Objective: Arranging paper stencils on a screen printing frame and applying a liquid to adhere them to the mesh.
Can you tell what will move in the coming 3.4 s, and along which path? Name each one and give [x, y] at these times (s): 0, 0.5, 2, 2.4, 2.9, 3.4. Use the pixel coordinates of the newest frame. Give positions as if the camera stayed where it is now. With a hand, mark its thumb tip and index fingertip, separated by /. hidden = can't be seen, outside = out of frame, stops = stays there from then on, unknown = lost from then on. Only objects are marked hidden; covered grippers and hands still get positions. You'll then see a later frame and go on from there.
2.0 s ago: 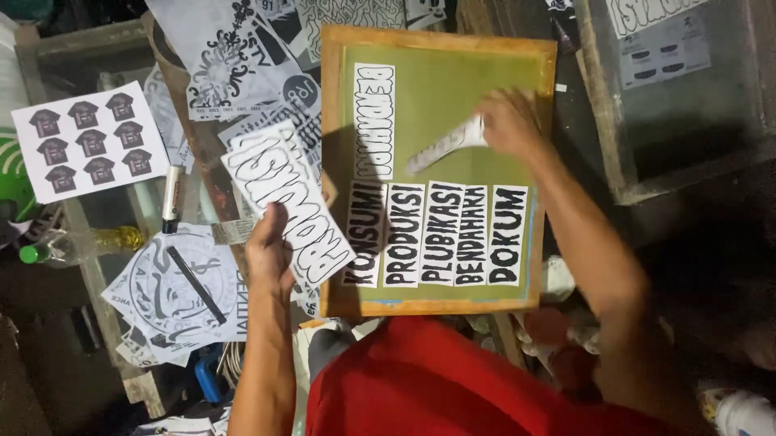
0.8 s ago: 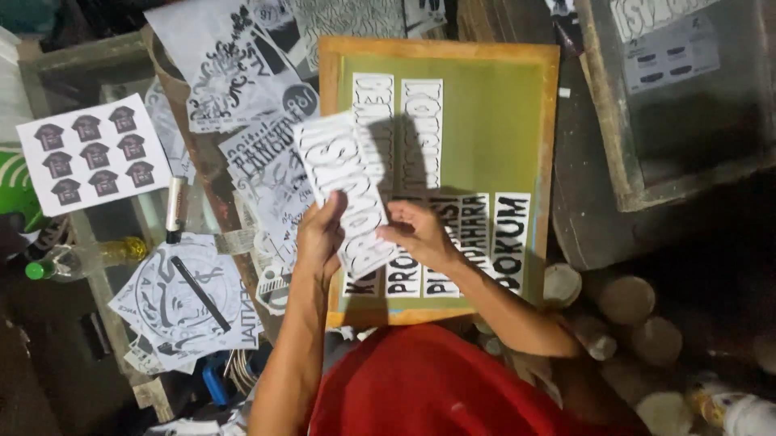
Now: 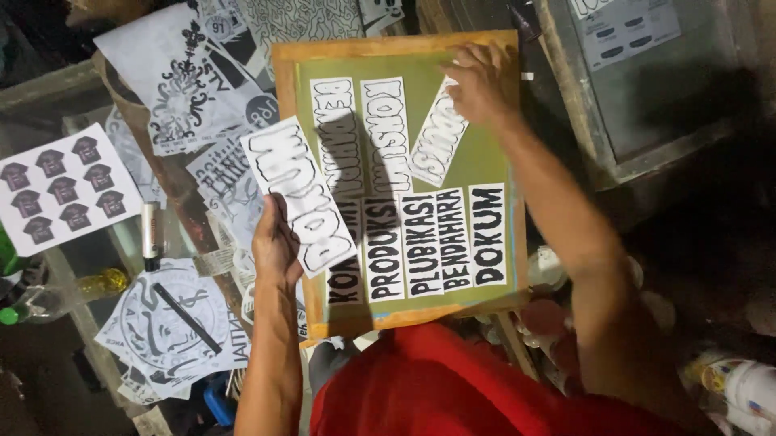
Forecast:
outlined DOKUM paper stencil: [297, 196] [297, 202] [497, 92] [514, 84] [467, 122] [470, 125]
left hand: [269, 197]/[278, 194] [262, 211]/[275, 199] [343, 211]/[331, 192] [414, 206]/[408, 174] [457, 213]/[445, 173] [454, 218]/[442, 177]
right hand: [450, 91]/[438, 67] [435, 152]/[442, 117] [518, 49]/[491, 46] [533, 28]/[509, 32] [473, 65]/[460, 45] [470, 151]/[482, 122]

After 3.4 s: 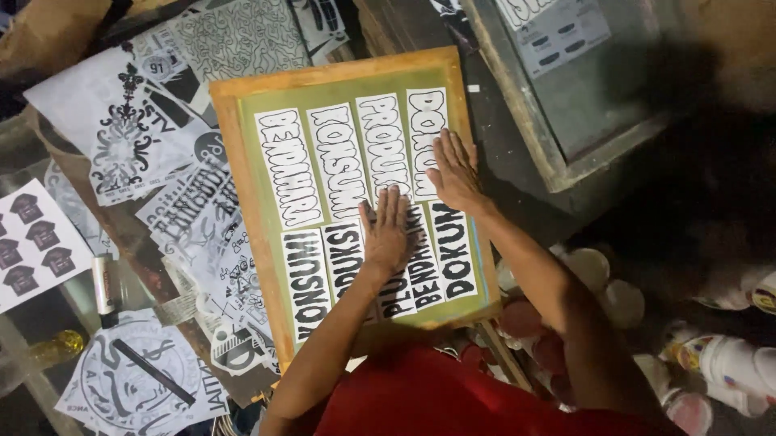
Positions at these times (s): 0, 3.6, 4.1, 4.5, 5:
oil bottle with green cap: [30, 360] [30, 360] [30, 360] [30, 360] outside
right hand: [428, 169]/[437, 140] [161, 305]/[166, 252] outside outside outside

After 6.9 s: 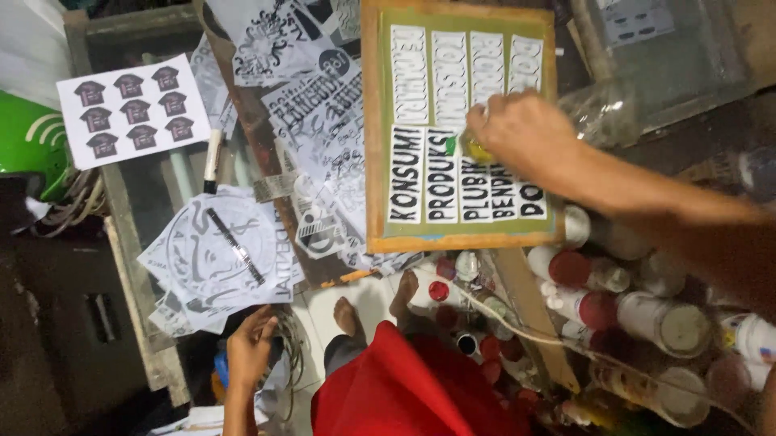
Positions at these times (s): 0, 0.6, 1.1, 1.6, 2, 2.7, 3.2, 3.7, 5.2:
oil bottle with green cap: [552, 124] [593, 114] [628, 121] [664, 133] [692, 114] [698, 26] [667, 25] [654, 13] outside
left hand: [274, 320]/[271, 309] [317, 297]/[312, 288] [325, 291]/[320, 286] [339, 282]/[334, 278] [346, 274]/[336, 267] [338, 281]/[332, 278] [338, 290]/[328, 288] [336, 285]/[328, 285] [329, 299]/[320, 297]
right hand: [516, 107]/[494, 104] [568, 106]/[530, 97] [607, 122]/[562, 107] [647, 120]/[590, 109] [670, 124]/[620, 107] [620, 31]/[636, 8] [611, 11]/[607, 6] outside outside

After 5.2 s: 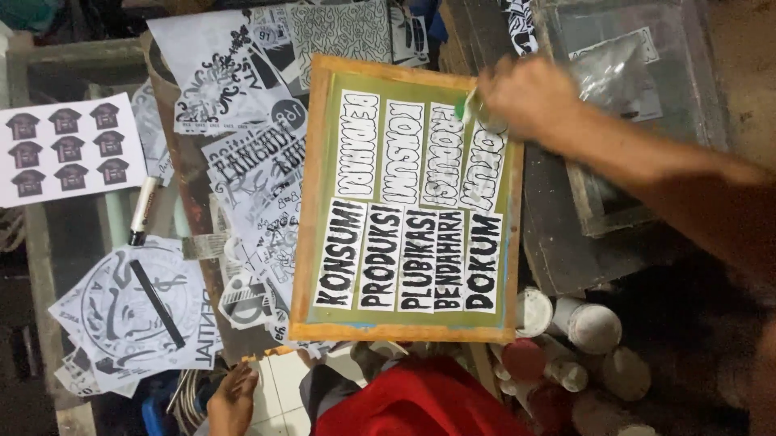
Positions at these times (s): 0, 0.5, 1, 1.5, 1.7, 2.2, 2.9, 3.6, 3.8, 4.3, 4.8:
oil bottle with green cap: [561, 93] [517, 75] [494, 103] [518, 111] [511, 92] [449, 55] [437, 81] [442, 133] [444, 171] [449, 239] [568, 270]
left hand: [252, 374]/[246, 367] [211, 371]/[208, 363] [188, 356]/[185, 346] [213, 353]/[211, 343] [214, 356]/[209, 349] [205, 371]/[201, 363] [196, 364]/[194, 353] [200, 378]/[199, 369] [207, 389]/[205, 378] [163, 407]/[163, 397] [175, 396]/[174, 381]
right hand: [489, 91]/[492, 85] [441, 87]/[453, 59] [454, 100]/[440, 79] [486, 113]/[462, 100] [460, 103]/[446, 86] [399, 65]/[386, 39] [376, 97]/[379, 66] [372, 156]/[395, 125] [397, 184]/[377, 157] [402, 226]/[392, 209] [513, 251]/[506, 219]

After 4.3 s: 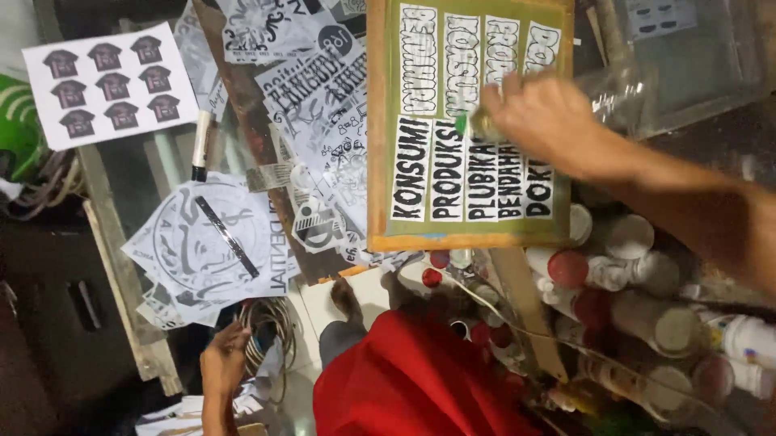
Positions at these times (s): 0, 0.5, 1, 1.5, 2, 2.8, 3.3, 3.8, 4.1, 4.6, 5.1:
oil bottle with green cap: [560, 108] [660, 134] [705, 149] [674, 28] outside [605, 71] [590, 96] [398, 157] [139, 168] [122, 155] [122, 155]
left hand: [247, 331]/[242, 325] [261, 317]/[254, 307] [302, 297]/[292, 292] [315, 308]/[306, 302] [323, 320]/[312, 316] [310, 326]/[299, 321] [298, 340]/[289, 335] [253, 353]/[251, 345] [196, 395]/[192, 390] [212, 296]/[205, 286] [452, 191]/[425, 163]
right hand: [511, 103]/[498, 90] [606, 125]/[597, 98] [645, 133]/[649, 125] [624, 2]/outside outside [548, 73]/[546, 63] [562, 91]/[530, 84] [382, 193]/[386, 126] [131, 202]/[133, 146] [188, 197]/[215, 144] [447, 164]/[457, 130]

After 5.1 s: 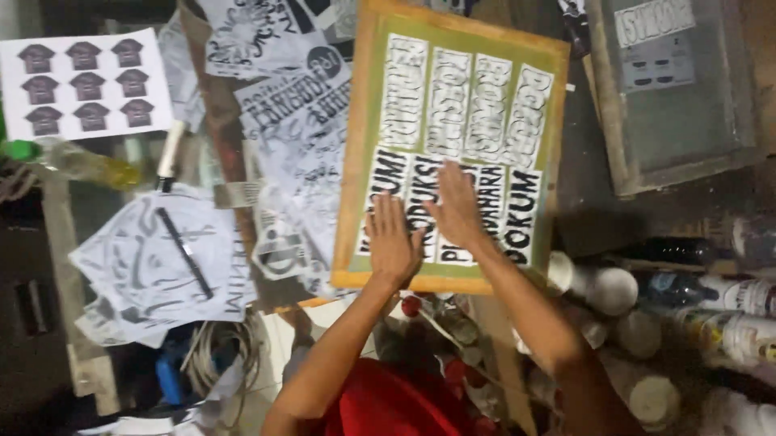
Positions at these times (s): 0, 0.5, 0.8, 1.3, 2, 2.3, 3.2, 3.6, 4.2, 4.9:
solid black KONSUMI paper stencil: [386, 182] [386, 182] [383, 195] [383, 191] [390, 170] [393, 171] [390, 179] [391, 172] [386, 192] [380, 206]
solid black PRODUKSI paper stencil: [422, 200] [422, 200] [422, 200] [422, 200] [421, 207] [420, 223] [417, 225] [416, 225] [414, 227] [417, 235]
left hand: [423, 230]/[397, 198] [421, 244]/[375, 222] [418, 241]/[374, 220] [408, 243]/[378, 222] [407, 248]/[381, 227] [391, 215]/[369, 192] [425, 266]/[396, 232] [387, 211]/[370, 194] [372, 225]/[351, 201] [422, 259]/[383, 237]
right hand: [422, 199]/[435, 166] [383, 215]/[375, 174] [387, 211]/[375, 174] [395, 211]/[389, 170] [394, 233]/[383, 200] [404, 245]/[394, 211] [416, 139]/[417, 140] [438, 166]/[439, 163] [437, 184]/[433, 180] [367, 205]/[357, 168]

